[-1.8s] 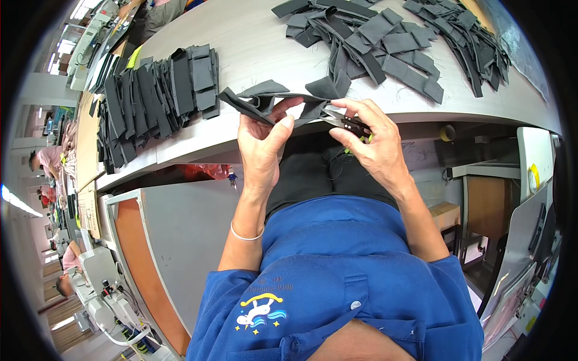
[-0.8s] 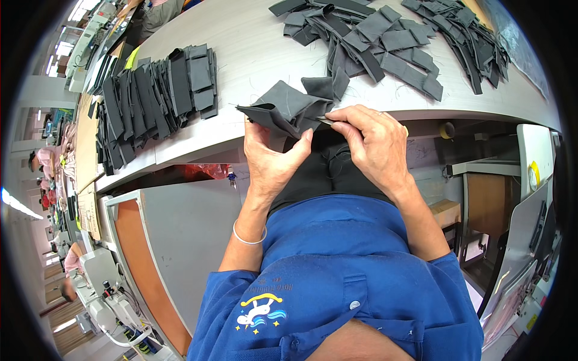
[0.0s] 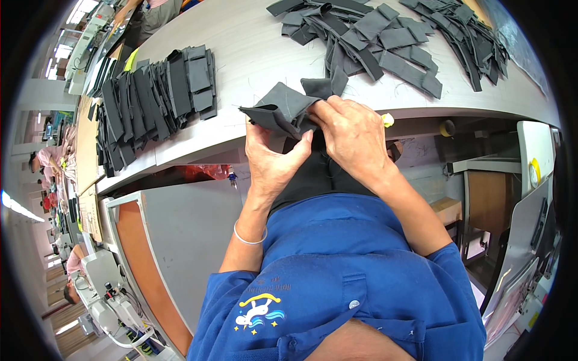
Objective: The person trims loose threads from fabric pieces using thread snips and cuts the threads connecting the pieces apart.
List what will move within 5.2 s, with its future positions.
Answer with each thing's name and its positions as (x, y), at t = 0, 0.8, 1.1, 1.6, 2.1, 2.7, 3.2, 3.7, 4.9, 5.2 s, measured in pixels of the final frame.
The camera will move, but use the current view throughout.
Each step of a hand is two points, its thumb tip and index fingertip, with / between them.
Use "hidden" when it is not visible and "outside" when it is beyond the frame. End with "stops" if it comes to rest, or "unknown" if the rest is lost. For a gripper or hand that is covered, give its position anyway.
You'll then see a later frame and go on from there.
black thread snips with yellow-green ribbon: (331, 115) (340, 105) (318, 104) (331, 108) (342, 106) (355, 104) (342, 95) (331, 168) (335, 132) (341, 136)
dark gray fabric piece: (282, 110) (294, 127) (305, 144) (300, 163) (293, 165) (292, 174) (295, 168) (316, 155) (313, 152) (307, 146)
left hand: (310, 134)/(273, 106) (293, 116)/(279, 90) (307, 126)/(295, 95) (304, 155)/(310, 117) (299, 155)/(306, 115) (296, 166)/(307, 128) (302, 153)/(310, 125) (307, 127)/(312, 110) (317, 157)/(314, 111) (305, 152)/(304, 108)
right hand: (320, 118)/(318, 112) (333, 112)/(327, 99) (321, 106)/(317, 97) (334, 105)/(325, 96) (341, 110)/(319, 102) (350, 108)/(334, 93) (340, 109)/(329, 90) (334, 157)/(324, 149) (337, 138)/(328, 133) (345, 139)/(339, 131)

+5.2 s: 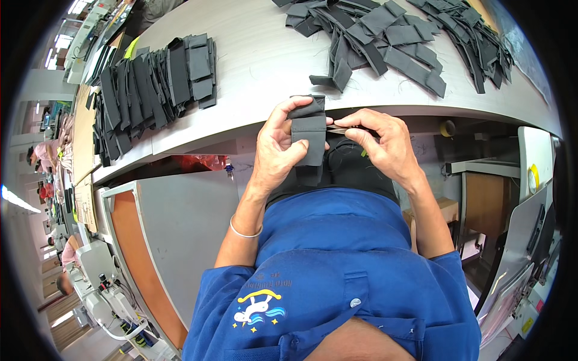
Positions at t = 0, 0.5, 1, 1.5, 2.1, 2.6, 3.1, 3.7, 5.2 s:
black thread snips with yellow-green ribbon: (343, 129) (344, 128) (336, 127) (345, 122) (345, 119) (339, 126) (341, 112) (317, 104) (302, 61)
dark gray fabric piece: (309, 138) (309, 138) (308, 140) (310, 144) (301, 149) (309, 139) (317, 136) (298, 132) (284, 81)
left hand: (306, 144)/(307, 99) (303, 142)/(306, 98) (301, 142)/(305, 100) (273, 116)/(301, 106) (292, 122)/(295, 103) (298, 137)/(307, 137) (315, 139)/(304, 103) (287, 118)/(301, 123) (270, 70)/(288, 75)
right hand: (348, 132)/(342, 124) (350, 130)/(341, 120) (341, 129)/(334, 121) (347, 127)/(340, 116) (342, 123)/(337, 109) (338, 128)/(325, 114) (328, 118)/(325, 109) (325, 108)/(314, 95) (319, 69)/(310, 52)

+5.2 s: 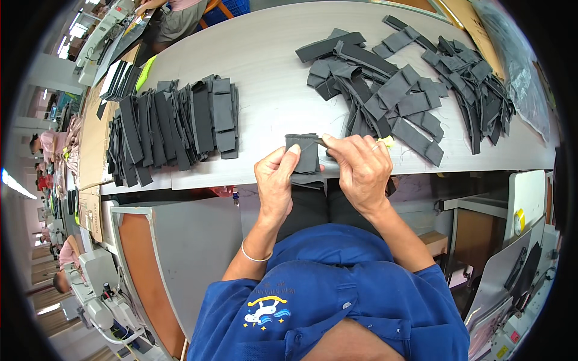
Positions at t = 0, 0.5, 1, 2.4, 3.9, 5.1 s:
black thread snips with yellow-green ribbon: (322, 143) (339, 160) (322, 168) (342, 175) (326, 152) (339, 145)
dark gray fabric piece: (304, 158) (290, 142) (294, 144) (302, 135) (306, 150) (319, 144)
left hand: (293, 148)/(308, 151) (303, 162)/(285, 159) (304, 162)/(286, 162) (305, 164)/(303, 151) (300, 162)/(301, 152) (330, 177)/(326, 165)
right hand: (335, 150)/(330, 137) (337, 163)/(330, 151) (334, 169)/(329, 162) (331, 178)/(335, 172) (333, 154)/(329, 145) (327, 150)/(328, 134)

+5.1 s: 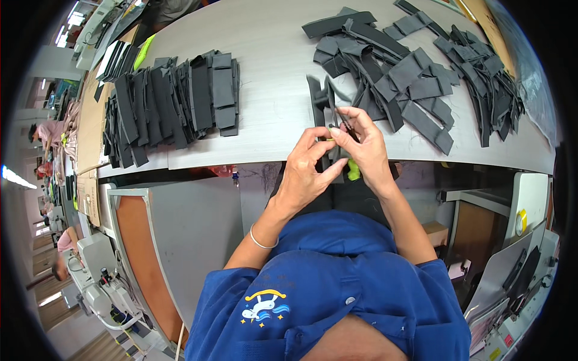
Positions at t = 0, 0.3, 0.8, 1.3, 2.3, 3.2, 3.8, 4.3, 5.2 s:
black thread snips with yellow-green ribbon: (347, 125) (344, 137) (348, 142) (342, 141) (346, 143) (349, 147) hidden hidden (345, 138)
dark gray fabric piece: (325, 122) (332, 120) (331, 122) (322, 138) (319, 138) (320, 138) (318, 139) (317, 140) (292, 139)
left hand: (336, 158)/(332, 145) (333, 153)/(332, 141) (326, 130)/(312, 103) (329, 123)/(307, 110) (323, 135)/(322, 116) (319, 137)/(320, 115) (316, 144)/(320, 118) (315, 145)/(319, 118) (284, 145)/(285, 118)
right hand: (334, 129)/(335, 112) (334, 134)/(335, 117) (337, 141)/(336, 123) (332, 140)/(335, 127) (337, 147)/(336, 127) (353, 152)/(352, 145) (340, 154)/(342, 151) (340, 153)/(338, 149) (346, 144)/(344, 134)

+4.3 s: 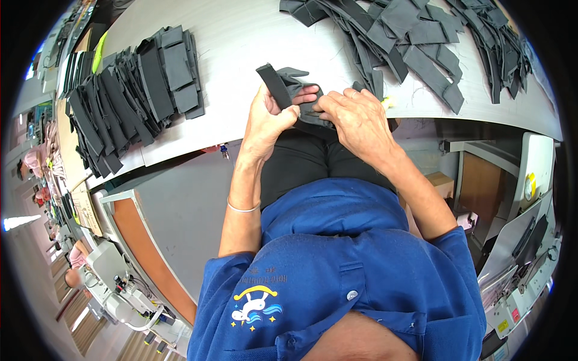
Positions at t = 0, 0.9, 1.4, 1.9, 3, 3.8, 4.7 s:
black thread snips with yellow-green ribbon: hidden (333, 97) (350, 102) (403, 89) hidden (352, 49) (302, 83)
dark gray fabric piece: (298, 103) (268, 107) (67, 106) hidden hidden hidden hidden
dark gray fabric piece: (368, 70) (368, 70) (368, 70) (368, 70) (323, 61) (262, 64) (277, 91)
left hand: (296, 110)/(298, 77) (259, 115)/(256, 83) (75, 101)/(59, 102) (198, 54)/(208, 41) (331, 59)/(320, 57) (269, 59)/(264, 58) (261, 85)/(280, 71)
right hand: (330, 115)/(326, 110) (335, 104)/(331, 92) (346, 107)/(341, 94) (389, 79)/(391, 64) (376, 75)/(362, 55) (358, 55)/(352, 44) (311, 90)/(303, 74)

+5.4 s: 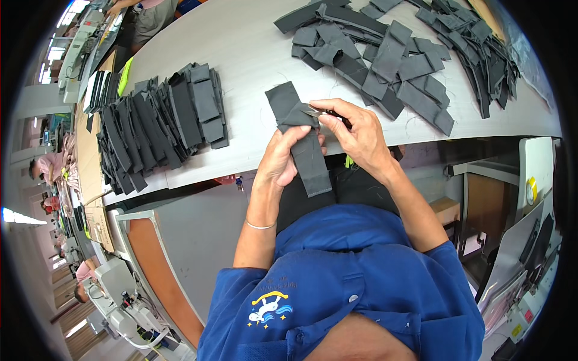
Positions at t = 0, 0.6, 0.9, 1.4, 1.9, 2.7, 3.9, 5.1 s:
black thread snips with yellow-green ribbon: (325, 115) (322, 132) (322, 134) (324, 132) (315, 142) (323, 143) (353, 101) (335, 125)
dark gray fabric piece: (300, 140) (297, 141) (299, 143) (302, 145) (310, 149) (294, 140) (306, 88) (302, 105)
left hand: (305, 127)/(313, 122) (282, 107)/(314, 107) (283, 108)/(318, 109) (283, 114)/(317, 106) (294, 119)/(318, 108) (281, 118)/(287, 102) (299, 119)/(283, 80) (306, 132)/(277, 93)
right hand: (323, 118)/(314, 108) (332, 135)/(323, 123) (331, 137)/(322, 125) (332, 136)/(323, 127) (325, 146)/(322, 138) (311, 149)/(315, 138) (343, 107)/(345, 95) (337, 130)/(332, 117)

